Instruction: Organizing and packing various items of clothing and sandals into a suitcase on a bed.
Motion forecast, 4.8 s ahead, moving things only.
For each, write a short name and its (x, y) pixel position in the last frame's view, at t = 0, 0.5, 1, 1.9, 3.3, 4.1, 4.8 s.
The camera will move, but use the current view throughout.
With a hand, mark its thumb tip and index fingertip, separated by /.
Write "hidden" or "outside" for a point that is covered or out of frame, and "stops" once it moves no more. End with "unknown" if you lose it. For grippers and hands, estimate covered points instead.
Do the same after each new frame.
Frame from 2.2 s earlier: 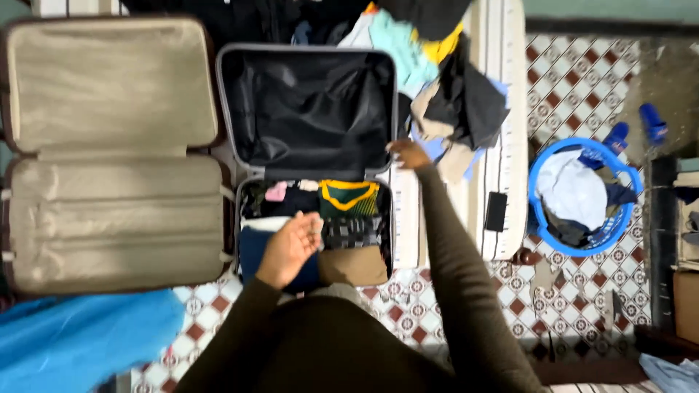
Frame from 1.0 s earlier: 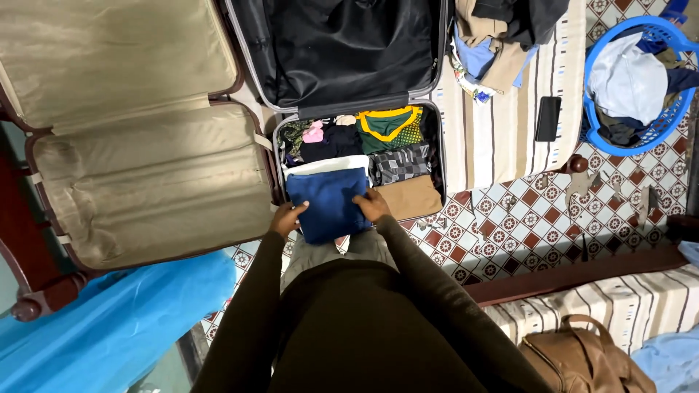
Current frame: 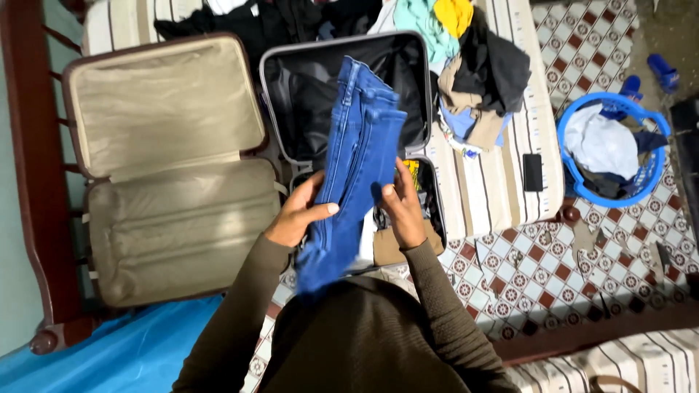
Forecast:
dark blue jeans: (352, 169) (338, 191) (342, 188) (354, 116) (343, 210) (299, 44) (299, 44)
white trousers: (366, 242) (366, 242) (366, 242) (366, 242) (366, 242) (366, 242) (342, 241)
left hand: (331, 205)/(340, 171) (297, 160)/(305, 140) (336, 189)/(318, 167) outside (303, 233)/(305, 224) (328, 255)/(326, 244) (331, 263)/(319, 258)
right hand: (389, 185)/(390, 162) (390, 150)/(389, 117) (336, 199)/(335, 173) outside (354, 175)/(349, 155) (362, 128)/(356, 133) (366, 264)/(367, 256)

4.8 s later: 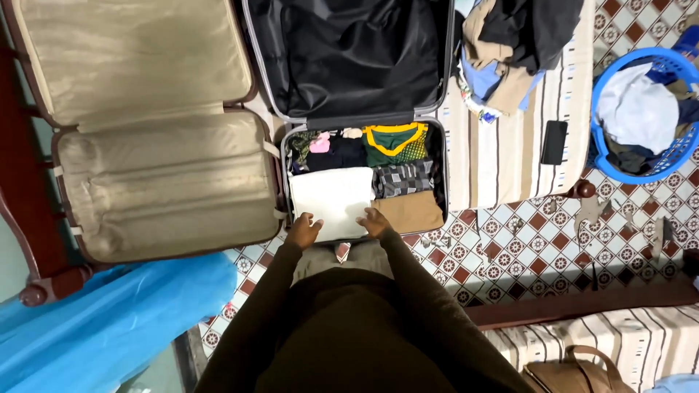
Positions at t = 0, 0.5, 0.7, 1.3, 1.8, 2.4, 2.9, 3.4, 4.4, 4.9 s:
white trousers: (332, 202) (328, 203) (322, 206) (312, 221) (317, 217) (220, 340) outside outside hidden hidden
left hand: (321, 220)/(310, 213) (319, 223)/(311, 220) (314, 206)/(306, 205) (308, 207)/(311, 212) (314, 239)/(332, 222) (301, 183)/(295, 151) (197, 147)/(216, 105) (290, 158)/(263, 126) outside (354, 78)/outside
right hand: (359, 222)/(361, 214) (342, 213)/(347, 210) (316, 220)/(317, 215) (321, 228)/(320, 223) (369, 173)/(357, 160) (327, 182)/(326, 166) (373, 221)/(371, 206) (360, 169)/(372, 137) outside (459, 194)/outside

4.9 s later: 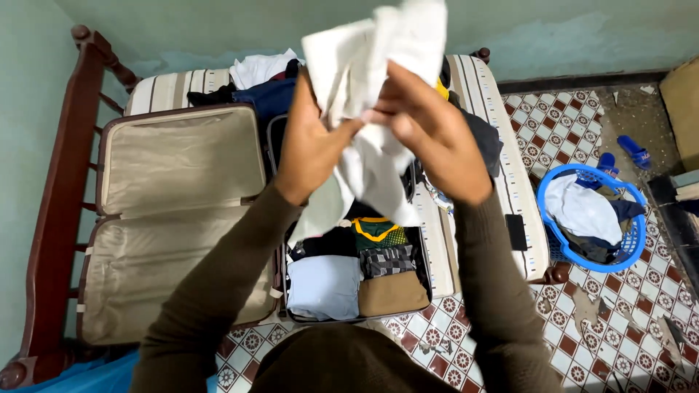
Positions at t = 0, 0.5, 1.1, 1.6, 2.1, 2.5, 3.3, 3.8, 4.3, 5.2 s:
white trousers: (369, 98) (326, 149) (334, 159) (303, 43) hidden hidden hidden hidden (281, 113) (281, 113)
light blue jeans: (324, 287) (324, 287) (324, 287) (324, 287) (324, 287) (293, 241) (293, 240) (236, 252) (233, 294) (351, 345)
left hand: (365, 126)/(339, 64) (287, 114)/(297, 105) (288, 249)/(310, 240) (267, 271)/(283, 259) (272, 276)/(281, 274) (312, 315)/(306, 309) (310, 339)/(308, 331) (281, 309)/(298, 317) (295, 267)/(316, 258) (354, 333)/(356, 284)
right hand: (395, 120)/(391, 73) (350, 289)/(348, 273) (366, 129)/(368, 127) (354, 81)/(360, 83) (344, 282)/(348, 278) (336, 302)/(356, 294) (349, 302)/(353, 299) (339, 310)/(336, 296) (363, 328)/(362, 299) (377, 340)/(387, 298)

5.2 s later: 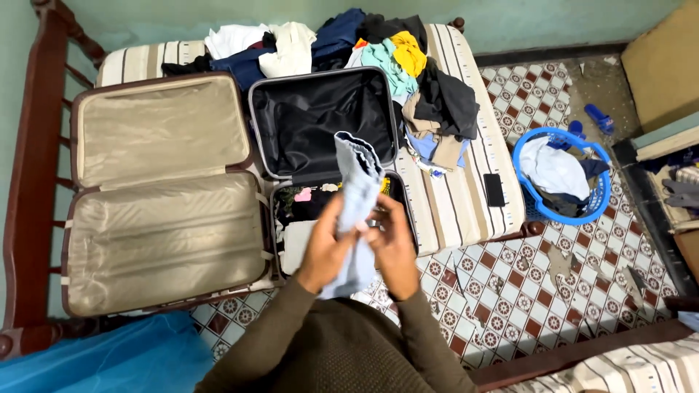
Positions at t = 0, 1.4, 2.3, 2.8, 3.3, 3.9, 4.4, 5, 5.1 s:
light blue jeans: (356, 207) (280, 226) outside hidden hidden hidden hidden hidden (274, 35)
khaki trousers: (382, 245) (382, 245) (382, 245) (382, 245) (380, 244) (370, 236) (360, 236) (336, 227) (325, 220)
left hand: (355, 223)/(354, 190) (315, 261)/(327, 245) (271, 233)/(284, 228) (311, 279)/(306, 262) (319, 292)/(315, 280) (330, 295)/(328, 287) (308, 255)/(316, 272) (296, 228)/(309, 221) (295, 224)/(307, 218)
right hand: (374, 225)/(380, 197) (334, 251)/(336, 246) (331, 79)/(321, 80) (381, 263)/(380, 266) (388, 263)/(404, 254) (392, 252)/(398, 246) (375, 258)/(373, 254) (395, 241)/(389, 232) (381, 233)/(384, 222)

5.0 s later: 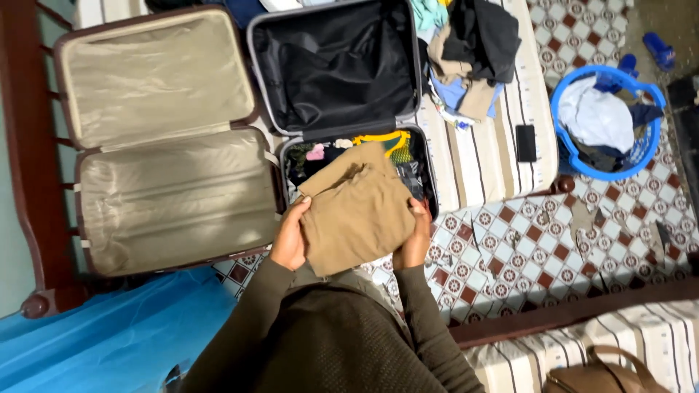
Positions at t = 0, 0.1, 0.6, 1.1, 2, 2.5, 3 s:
khaki trousers: (356, 210) (342, 209) (297, 211) (345, 257) (390, 122) (228, 200) (280, 170)
left hand: (308, 199)/(321, 191) (308, 197)/(320, 190) (341, 208)/(347, 193) (348, 211)/(324, 184) (420, 92)/outside outside (259, 198)/(240, 181)
right hand: (416, 210)/(409, 199) (402, 204)/(405, 189) (363, 204)/(349, 198) (398, 183)/(384, 170) (528, 50)/outside (352, 263)/(345, 232) (321, 101)/(323, 81)

